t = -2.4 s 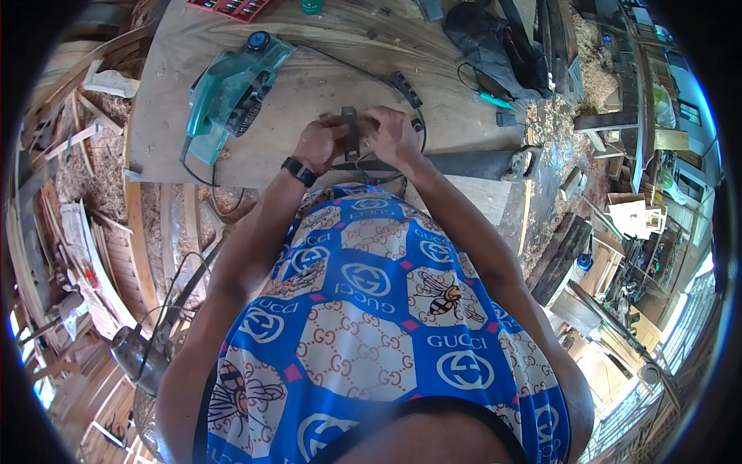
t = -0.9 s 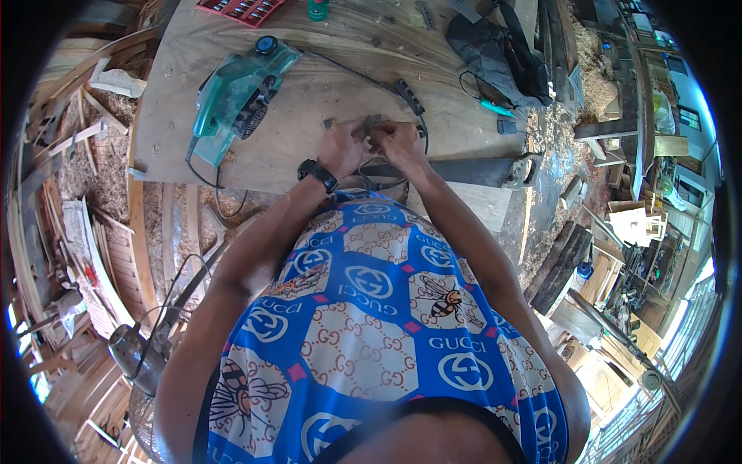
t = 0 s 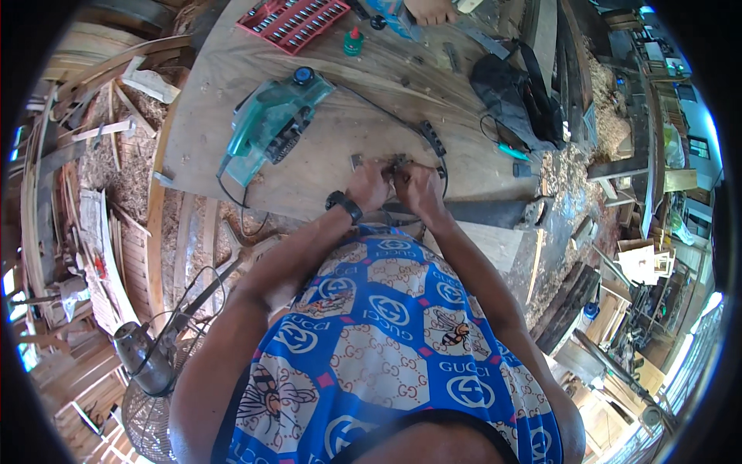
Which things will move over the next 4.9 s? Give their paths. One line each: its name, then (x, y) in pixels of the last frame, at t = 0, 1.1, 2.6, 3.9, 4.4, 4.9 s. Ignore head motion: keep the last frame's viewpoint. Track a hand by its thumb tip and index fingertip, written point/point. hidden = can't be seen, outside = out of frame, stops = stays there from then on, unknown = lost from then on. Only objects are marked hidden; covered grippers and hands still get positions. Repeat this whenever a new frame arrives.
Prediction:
rusty metal planer blade: (388, 171) hidden (395, 184) (394, 176) (362, 172) (377, 163)
left hand: (388, 175)/(392, 168) (387, 193)/(384, 190) (391, 196)/(387, 187) (391, 185)/(396, 177) (366, 170)/(363, 165) (376, 155)/(369, 148)
right hand: (400, 176)/(399, 174) (394, 187)/(393, 189) (394, 180)/(397, 186) (395, 179)/(400, 179) (424, 172)/(422, 168) (398, 177)/(398, 171)

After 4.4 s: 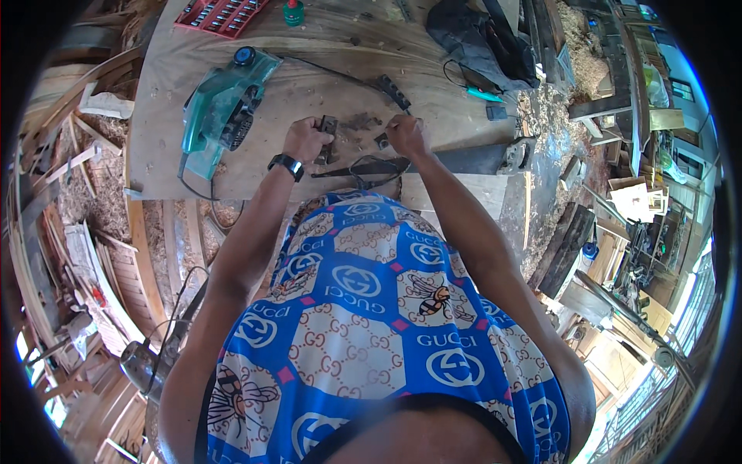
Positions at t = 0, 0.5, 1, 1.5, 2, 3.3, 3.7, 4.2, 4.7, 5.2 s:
rusty metal planer blade: (326, 139) (338, 127) (346, 134) (347, 119) (347, 128) (360, 126) (364, 117) (361, 120) (357, 116) (355, 115)
black metal clamp plate with holes: (386, 136) (404, 128) stops
left hand: (329, 137)/(326, 133) (335, 120)/(328, 114) (348, 137)/(351, 122) (355, 119)/(351, 114) (348, 119)/(345, 122) (349, 106)/(356, 109) (353, 110)/(351, 104) (352, 113)/(351, 106) (350, 119)/(347, 107) (350, 116)/(344, 109)
right hand: (391, 128)/(388, 124) (362, 137)/(362, 132) (364, 136)/(360, 128) (349, 137)/(344, 133) (339, 141)/(345, 132) (362, 136)/(366, 105) (360, 138)/(359, 113) (370, 133)/(361, 110) (362, 136)/(358, 116) (363, 131)/(354, 118)

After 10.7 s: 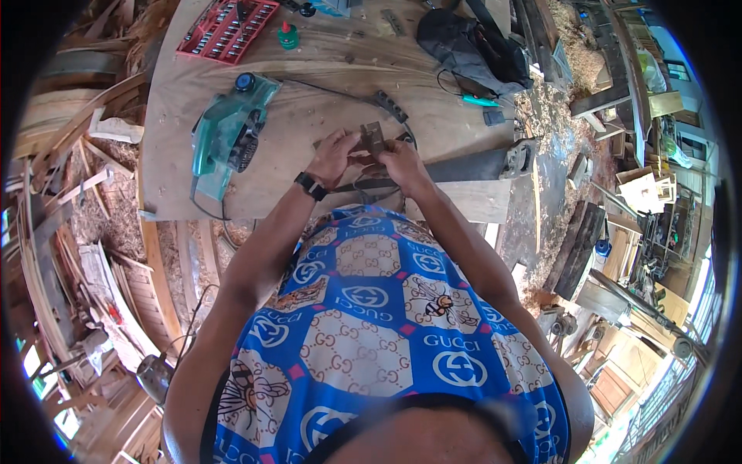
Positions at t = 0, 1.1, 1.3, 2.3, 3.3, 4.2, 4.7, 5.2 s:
rusty metal planer blade: (373, 140) (406, 148) (408, 148) (439, 152) (479, 171) (485, 180) (509, 222) (527, 253)
rusty metal planer blade: hidden (345, 142) (348, 145) (367, 159) hidden (467, 166) (501, 207) (511, 231)
left hand: (354, 134)/(360, 137) (345, 137)/(335, 130) (366, 139)/(360, 129) (373, 161)/(370, 161) (300, 164)/(291, 156) (470, 172)/(474, 164) (504, 202)/(500, 202) (529, 237)/(524, 241)
right hand: (374, 152)/(363, 148) (400, 146)/(394, 152) (402, 146)/(397, 152) (439, 155)/(432, 151) (478, 172)/(472, 175) (484, 185)/(480, 185) (503, 230)/(498, 230) (522, 259)/(516, 257)

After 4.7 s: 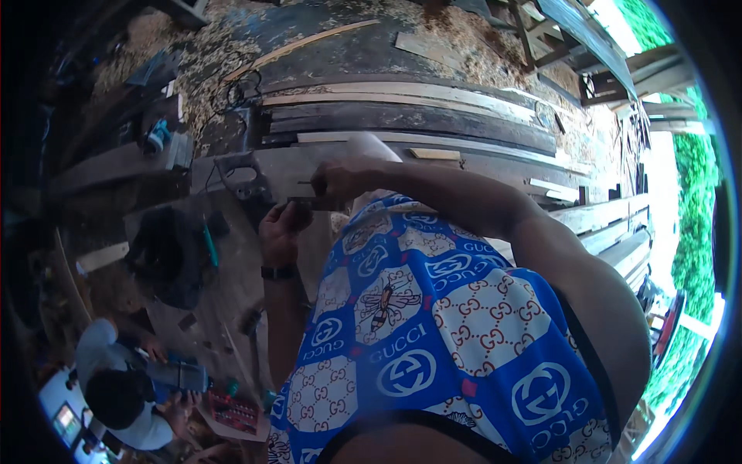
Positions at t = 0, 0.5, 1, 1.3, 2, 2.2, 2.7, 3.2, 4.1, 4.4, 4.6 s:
rusty metal planer blade: (311, 193) (347, 145) (408, 127) (435, 83) (494, 102) (510, 108) (625, 145) (661, 169) (673, 116) (679, 133) (688, 141)
rusty metal planer blade: (297, 203) (326, 168) (357, 134) (409, 84) hidden hidden hidden hidden hidden hidden hidden
left hand: (289, 204)/(293, 204) (318, 161)/(330, 158) (353, 133)/(354, 124) (408, 68)/(416, 73) (482, 135)/(479, 132) (514, 124)/(509, 120) (629, 151)/(623, 151) (667, 175)/(661, 174) (673, 124)/(670, 122) (678, 135)/(675, 134) (688, 149)/(685, 147)
right hand: (321, 207)/(328, 200) (357, 158)/(359, 159) (403, 130)/(404, 125) (447, 93)/(448, 86) (466, 209)/(466, 210) (430, 210)/(426, 211) (466, 219)/(463, 219) (553, 247)/(549, 246) (595, 179)/(595, 179) (595, 178)/(592, 177) (618, 188)/(616, 186)

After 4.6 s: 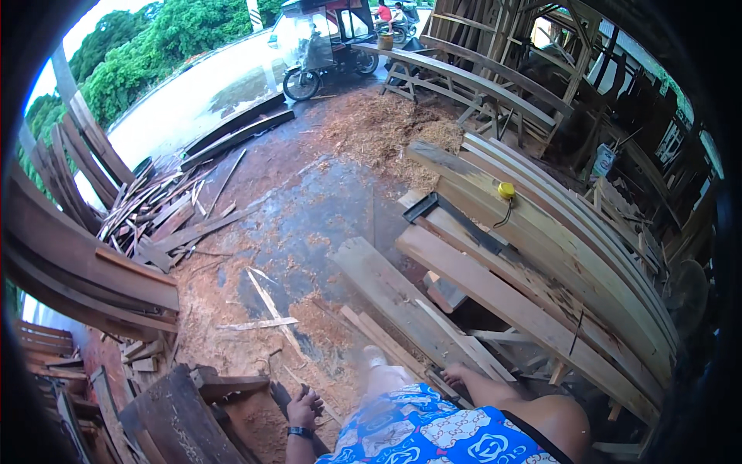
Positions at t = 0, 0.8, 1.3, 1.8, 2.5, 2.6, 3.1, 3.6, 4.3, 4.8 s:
rusty metal planer blade: (304, 393) (240, 222) (256, 147) (264, 105) (292, 67) (299, 65) (325, 50) (350, 41) (364, 39) (361, 42)
left hand: (313, 387)/(311, 382) (242, 218)/(245, 221) (257, 145)/(261, 148) (265, 103)/(267, 106) (292, 66)/(294, 68) (298, 65)/(300, 67) (325, 50)/(328, 52) (349, 41)/(351, 43) (361, 39)/(362, 40) (359, 43)/(359, 43)
right hand: (438, 372)/(440, 376) (362, 288)/(364, 292) (323, 221)/(326, 226) (326, 113)/(327, 116) (322, 118)/(324, 123) (329, 111)/(333, 116) (380, 43)/(384, 44) (399, 50)/(402, 53) (389, 36)/(392, 36) (385, 32)/(387, 34)

